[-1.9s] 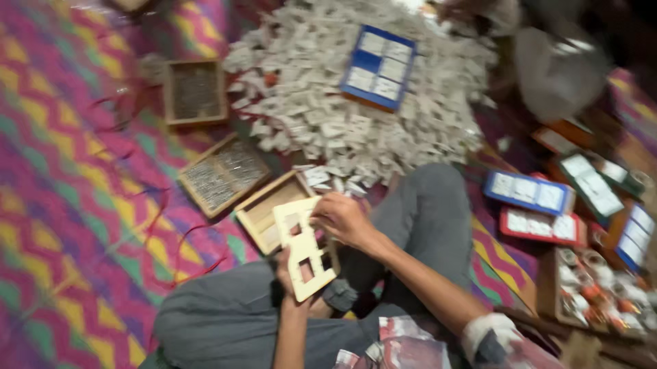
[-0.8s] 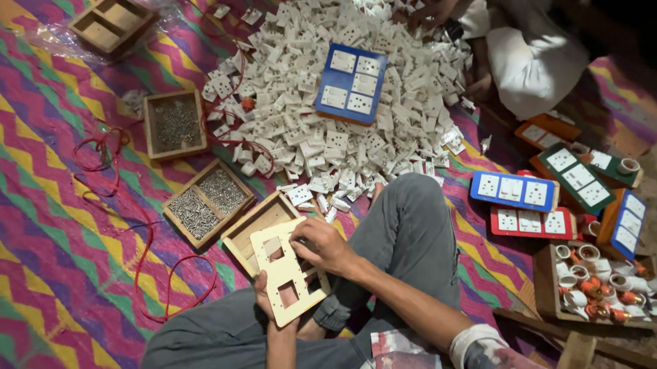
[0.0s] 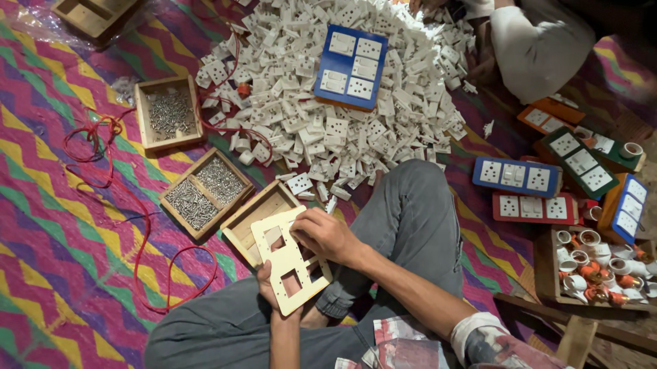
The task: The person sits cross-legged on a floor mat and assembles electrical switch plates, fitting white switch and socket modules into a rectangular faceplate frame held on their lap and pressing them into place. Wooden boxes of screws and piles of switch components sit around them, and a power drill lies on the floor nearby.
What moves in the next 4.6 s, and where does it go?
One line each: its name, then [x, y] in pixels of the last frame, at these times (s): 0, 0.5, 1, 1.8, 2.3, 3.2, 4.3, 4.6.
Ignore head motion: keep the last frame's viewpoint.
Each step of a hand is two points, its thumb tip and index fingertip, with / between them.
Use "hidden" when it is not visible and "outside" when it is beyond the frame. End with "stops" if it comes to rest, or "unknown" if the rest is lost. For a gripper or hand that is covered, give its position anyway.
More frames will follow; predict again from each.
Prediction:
cream faceplate with rectangular cutouts: [292, 259] [290, 259] [303, 260] [305, 268] stops
left hand: [266, 263]/[284, 235] [266, 265]/[282, 238] [281, 268]/[295, 239] [277, 272]/[297, 242] [278, 271]/[297, 241] [277, 271]/[297, 240] [278, 272]/[297, 243] [278, 270]/[298, 246]
right hand: [295, 236]/[294, 227] [293, 236]/[294, 227] [303, 240]/[308, 231] [305, 245]/[308, 235] stops

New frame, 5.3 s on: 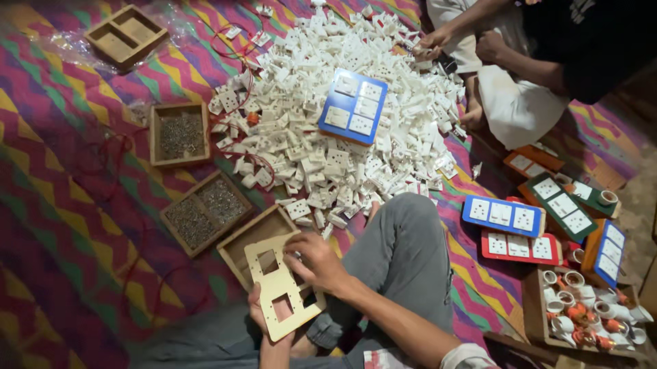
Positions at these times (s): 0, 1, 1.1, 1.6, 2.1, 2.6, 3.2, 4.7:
left hand: [255, 284]/[269, 263] [259, 281]/[280, 255] stops
right hand: [288, 259]/[288, 250] [283, 253]/[288, 247] [285, 253]/[289, 246] [287, 258]/[288, 251] [287, 257]/[291, 250] [287, 258]/[286, 249] [286, 259]/[287, 249] [295, 243]/[293, 238]

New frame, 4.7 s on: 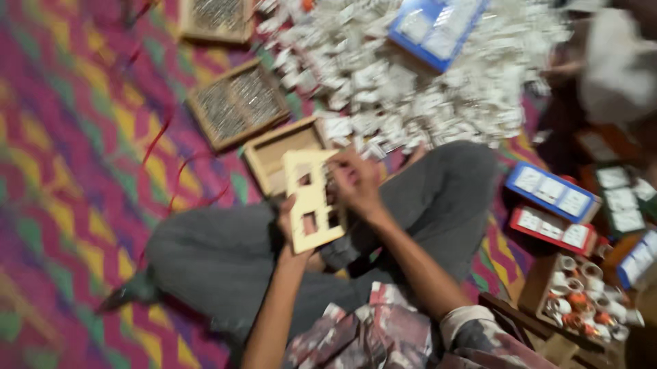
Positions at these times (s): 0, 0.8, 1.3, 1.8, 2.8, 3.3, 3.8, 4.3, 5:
left hand: [292, 197]/[310, 176] [292, 206]/[303, 180] [298, 207]/[311, 181] [300, 207]/[317, 184] [290, 212]/[304, 183] [292, 206]/[310, 181] [297, 208]/[310, 183] [296, 206]/[308, 182] [303, 204]/[315, 182]
right hand: [332, 167]/[332, 162] [321, 178]/[320, 173] [319, 180]/[320, 175] [320, 179]/[323, 173] [320, 184]/[323, 175] [323, 185]/[325, 175] [325, 181]/[332, 174] [326, 183]/[329, 175] [325, 176]/[332, 173]

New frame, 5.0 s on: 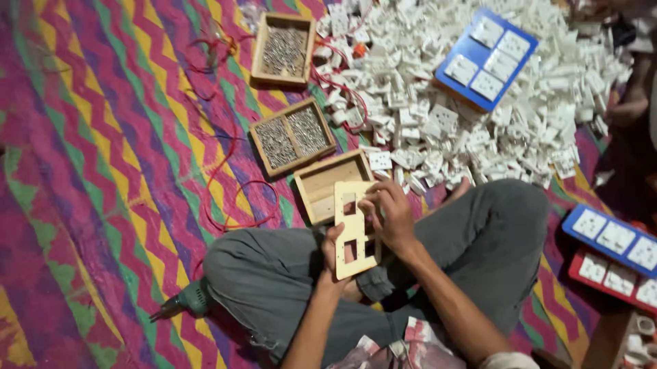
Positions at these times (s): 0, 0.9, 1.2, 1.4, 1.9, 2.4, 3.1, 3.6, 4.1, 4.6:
cream faceplate with rectangular cutouts: [357, 229] [353, 229] [351, 231] [350, 230] [355, 218] [346, 216] [344, 220] [352, 224] stops
left hand: [341, 227]/[354, 207] [328, 220]/[347, 203] [327, 225]/[351, 205] [328, 221]/[345, 205] [340, 218]/[362, 203] [337, 213]/[347, 195] [334, 218]/[347, 202] [339, 225]/[359, 209] [341, 227]/[358, 206] [339, 228]/[363, 211]
right hand: [364, 201]/[371, 199] [362, 206]/[366, 199] [365, 209]/[368, 202] [366, 211]/[368, 203] [368, 183]/[367, 179] [311, 130]/[307, 125] [309, 128]/[310, 126] [368, 200]/[367, 197] [365, 209]/[366, 202] [364, 208]/[365, 203]

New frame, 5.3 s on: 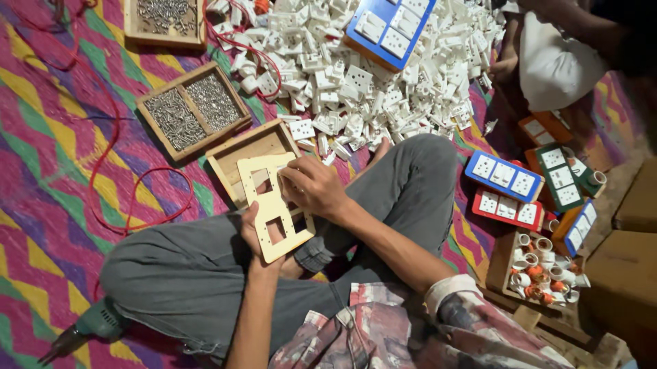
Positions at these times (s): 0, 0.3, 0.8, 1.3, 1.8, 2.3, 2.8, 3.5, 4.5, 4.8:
cream faceplate with rectangular cutouts: [275, 206] [275, 206] [275, 204] [273, 206] [274, 205] [275, 206] [276, 205] [275, 202] [281, 191] [276, 191]
left hand: [254, 205]/[269, 181] [253, 204]/[270, 179] [250, 204]/[270, 176] [244, 205]/[271, 178] [247, 205]/[268, 180] [246, 203]/[271, 175] [246, 202]/[272, 174] [250, 203]/[270, 180] [250, 193]/[266, 167] [250, 226]/[267, 197]
right hand: [285, 182]/[283, 172] [285, 182]/[285, 171] [281, 174]/[286, 163] [277, 178]/[282, 170] [280, 178]/[283, 171] [278, 177]/[285, 170] [282, 179]/[284, 170] [290, 173]/[289, 166] [268, 134]/[260, 132] [313, 307]/[300, 314]

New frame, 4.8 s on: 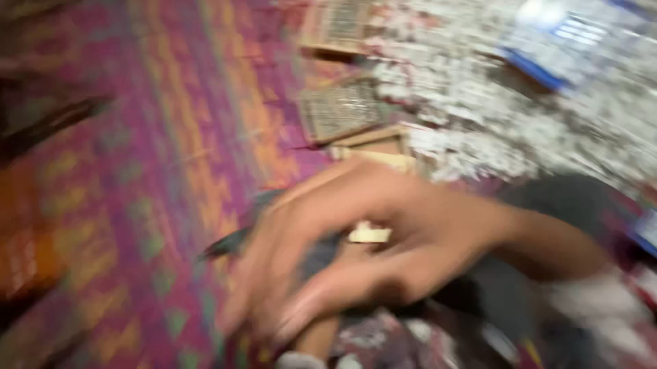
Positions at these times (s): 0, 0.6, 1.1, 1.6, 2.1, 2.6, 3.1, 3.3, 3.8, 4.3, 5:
left hand: [345, 218]/[368, 198] [354, 189]/[388, 175] [356, 190]/[390, 176] [351, 191]/[385, 175] [357, 195]/[390, 178] [355, 193]/[382, 177] stops
right hand: [328, 273]/[320, 277] [549, 108]/[555, 105] [370, 262]/[362, 261] [492, 161]/[493, 146] [537, 171]/[529, 152] [404, 183]/[407, 176] [400, 182]/[405, 174] [400, 182]/[405, 175] [399, 181]/[406, 176] [396, 177]/[401, 172] [397, 181]/[400, 174]

